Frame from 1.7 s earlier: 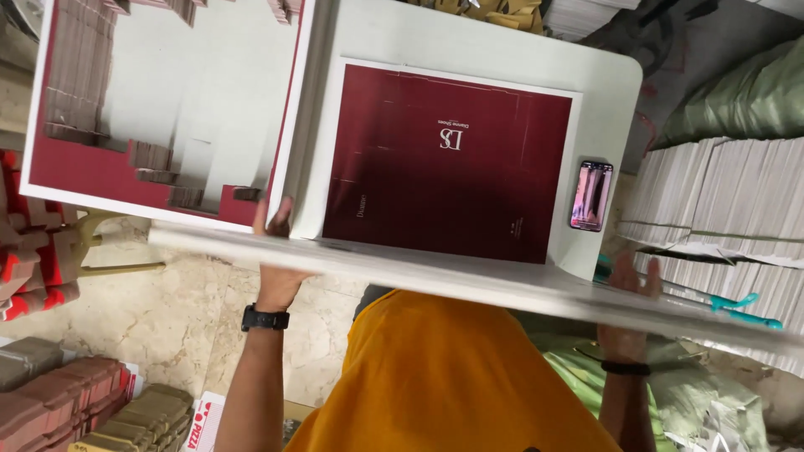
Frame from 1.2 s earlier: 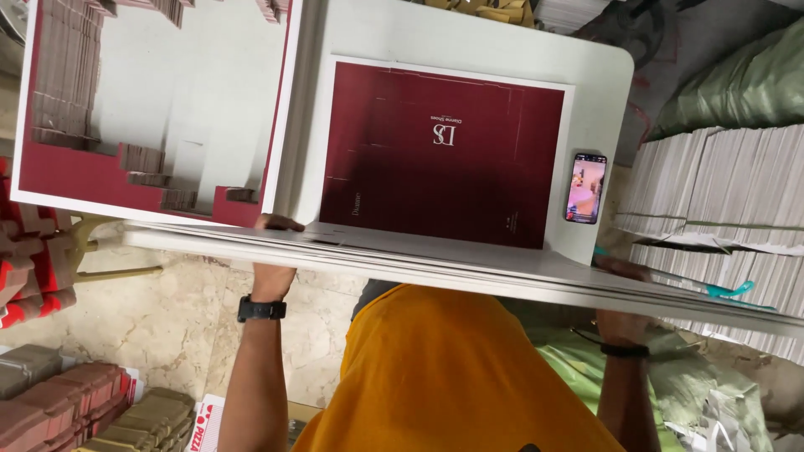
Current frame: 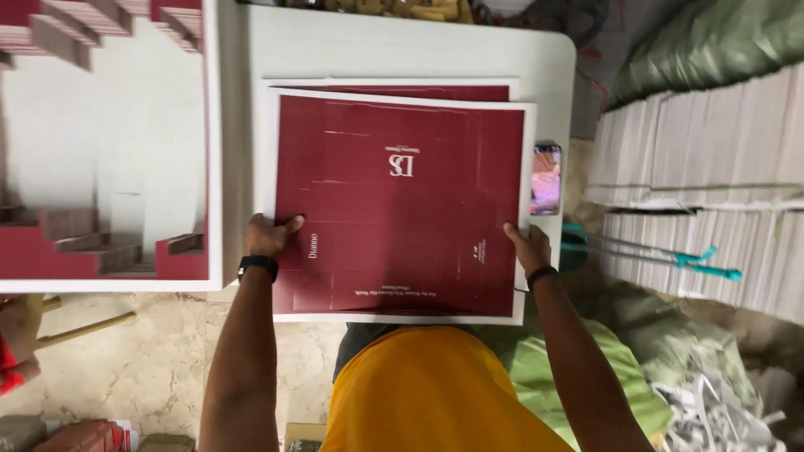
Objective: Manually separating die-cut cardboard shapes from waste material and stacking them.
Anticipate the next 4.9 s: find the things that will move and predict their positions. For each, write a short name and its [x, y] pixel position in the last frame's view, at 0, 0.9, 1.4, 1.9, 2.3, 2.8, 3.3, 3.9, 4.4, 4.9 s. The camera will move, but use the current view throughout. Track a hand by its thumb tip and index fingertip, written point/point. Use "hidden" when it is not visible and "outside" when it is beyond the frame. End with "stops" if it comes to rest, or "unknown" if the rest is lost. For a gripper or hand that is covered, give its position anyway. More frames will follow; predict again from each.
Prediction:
stack of maroon die-cut box blanks: [400, 207] [398, 204] [395, 204] [378, 207] [380, 212] [392, 199] [392, 210] stops
smartphone with lit screen: [545, 178] [545, 175] [511, 100] [304, 31] [298, 33] [412, 67] [577, 121] [549, 72] [554, 79] [554, 79]
left hand: [302, 218]/[272, 220] [301, 223]/[271, 226] [304, 218]/[273, 221] [305, 220]/[278, 226] [310, 223]/[283, 229] [307, 221]/[280, 224] [302, 224]/[272, 229] [299, 228]/[270, 243] [301, 223]/[274, 237] [279, 231]/[262, 234]
right hand: [502, 220]/[519, 223] [526, 203]/[562, 180] [485, 135]/[529, 102] [303, 71]/[318, 22] [291, 70]/[307, 27] [387, 101]/[420, 65] [551, 147]/[593, 125] [535, 98]/[570, 70] [539, 174]/[558, 167] [520, 290]/[515, 293]

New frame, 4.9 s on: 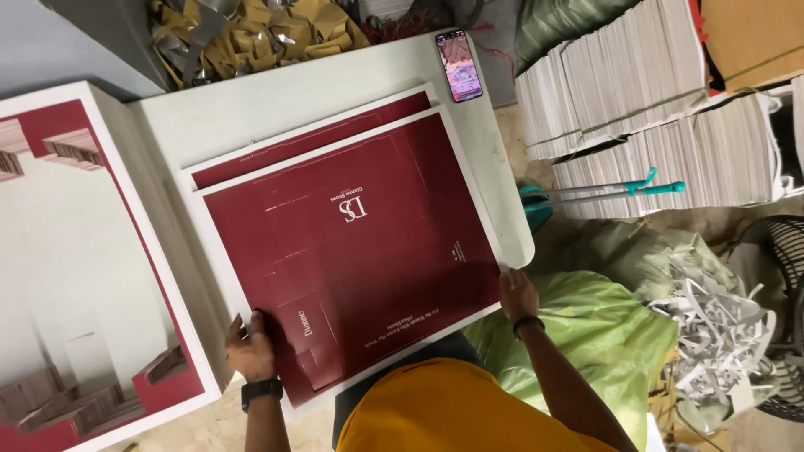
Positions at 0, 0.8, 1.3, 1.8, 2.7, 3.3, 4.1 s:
left hand: [257, 311]/[241, 318] [376, 351]/[364, 378] [406, 335]/[402, 341] [423, 352]/[424, 354] [475, 316]/[461, 253] [468, 317]/[463, 254] [465, 316]/[460, 253]
right hand: [506, 274]/[503, 277] [498, 288]/[514, 271] [451, 300]/[441, 264] [422, 325]/[381, 277] [502, 289]/[488, 295] [503, 300]/[486, 307] [483, 296]/[490, 309]

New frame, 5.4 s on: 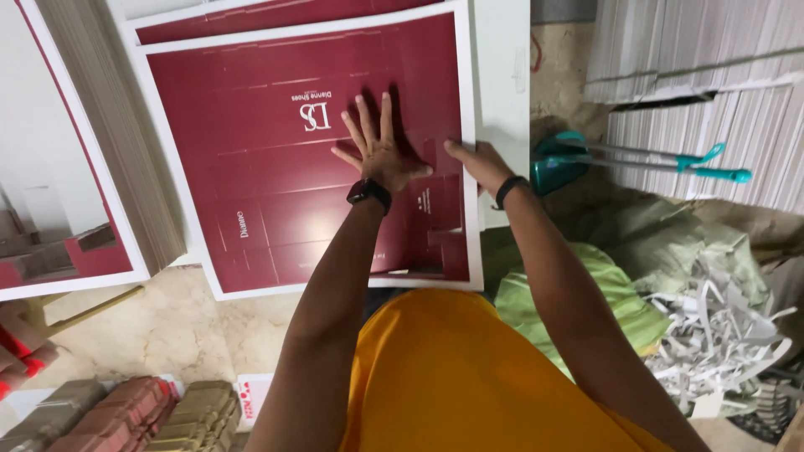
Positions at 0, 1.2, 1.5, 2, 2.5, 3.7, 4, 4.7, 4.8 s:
stack of maroon die-cut box blanks: [314, 161] [314, 170] [308, 156] [321, 160] [334, 160] [307, 158] [319, 161] [327, 157] [323, 153]
left hand: [430, 174]/[385, 97] [436, 172]/[383, 100] [434, 168]/[391, 107] [231, 140]/[189, 126] [214, 141]/[191, 141] [173, 134]/[175, 147] [192, 143]/[195, 150] [228, 209]/[206, 200] [233, 222]/[207, 213]
right hand: [447, 139]/[460, 148] [432, 152]/[439, 156] [438, 146]/[449, 139] [437, 150]/[451, 141] [454, 141]/[464, 137] [229, 110]/[255, 139] [245, 115]/[266, 136] [220, 241]/[250, 251] [217, 250]/[249, 258]

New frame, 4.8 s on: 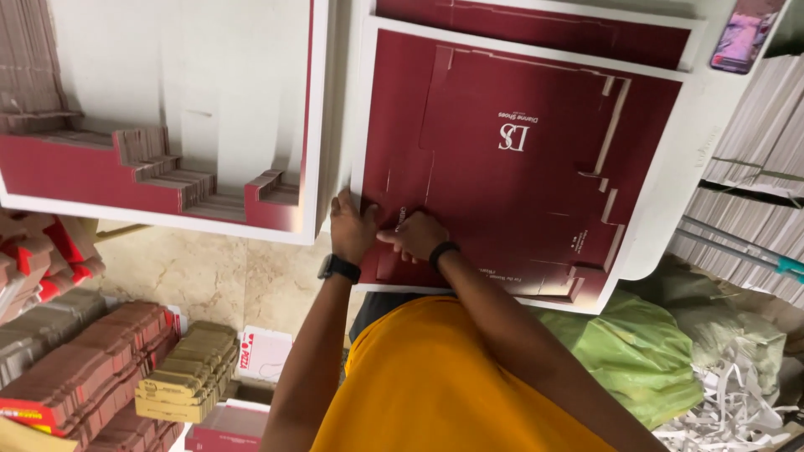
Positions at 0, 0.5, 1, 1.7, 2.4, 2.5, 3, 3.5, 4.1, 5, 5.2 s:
left hand: [374, 208]/[350, 191] [371, 224]/[352, 220] [371, 247]/[354, 256] [382, 271]/[367, 272] [367, 272]/[342, 274] [381, 269]/[346, 257] [393, 270]/[352, 258] [392, 273]/[357, 257] [385, 269]/[344, 248] [397, 178]/[381, 182] [387, 171]/[377, 166]
right hand: [375, 237]/[394, 252] [369, 235]/[393, 249] [385, 236]/[400, 251] [383, 270]/[404, 278] [381, 273]/[405, 277] [382, 274]/[404, 277] [386, 270]/[404, 271] [389, 269]/[402, 275] [396, 270]/[411, 276] [397, 186]/[409, 202] [397, 187]/[410, 202]

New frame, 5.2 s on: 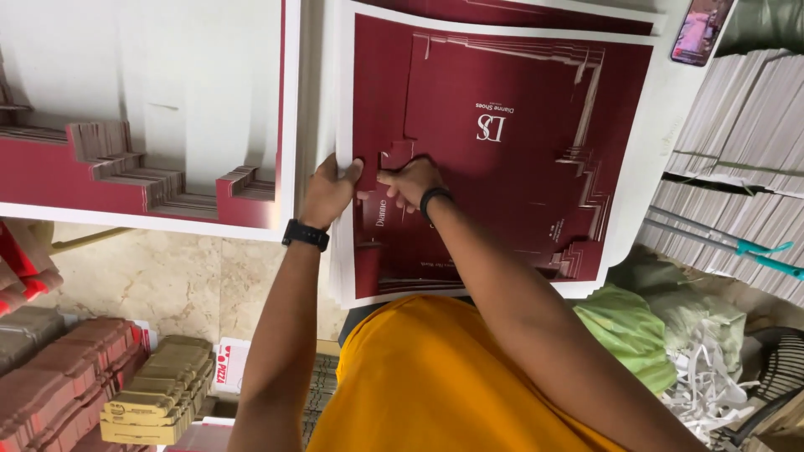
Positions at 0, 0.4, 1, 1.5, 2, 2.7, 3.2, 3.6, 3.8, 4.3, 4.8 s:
maroon and white cardboard waste frames: hidden hidden [369, 87] [369, 91] [387, 98] [438, 52] [11, 371] outside outside outside outside
left hand: [364, 161]/[354, 158] [369, 163]/[361, 160] [370, 158]/[340, 154] [345, 159]/[340, 151] [359, 161]/[351, 152] [434, 219]/[406, 202] [211, 438]/[184, 445] [148, 422]/[133, 421] [118, 388]/[96, 381] [96, 262]/[96, 279] [110, 211]/[123, 240]
right hand: [375, 179]/[388, 195] [377, 178]/[386, 194] [380, 177]/[389, 191] [555, 264]/[588, 238] [566, 272]/[583, 251] [575, 257]/[594, 238] [584, 200]/[603, 166] [490, 80]/[478, 21] outside outside outside

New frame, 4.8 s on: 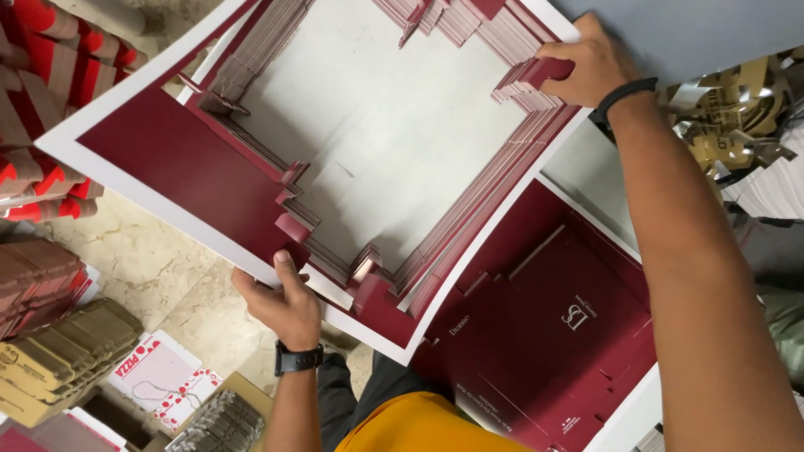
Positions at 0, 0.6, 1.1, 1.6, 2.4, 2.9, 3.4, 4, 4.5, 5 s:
maroon and white cardboard waste frames: [182, 169] [220, 174] [211, 186] [202, 185] [208, 181] [211, 178] [208, 179] [203, 179] [205, 207] [205, 207]
left hand: [278, 256]/[267, 281] [281, 248]/[274, 274] [270, 248]/[264, 246] [264, 245]/[257, 251] [294, 248]/[241, 246] [367, 278]/[362, 263] [361, 272]/[369, 259] [366, 269]/[375, 249] [382, 269]/[366, 238] [212, 195]/[269, 136]

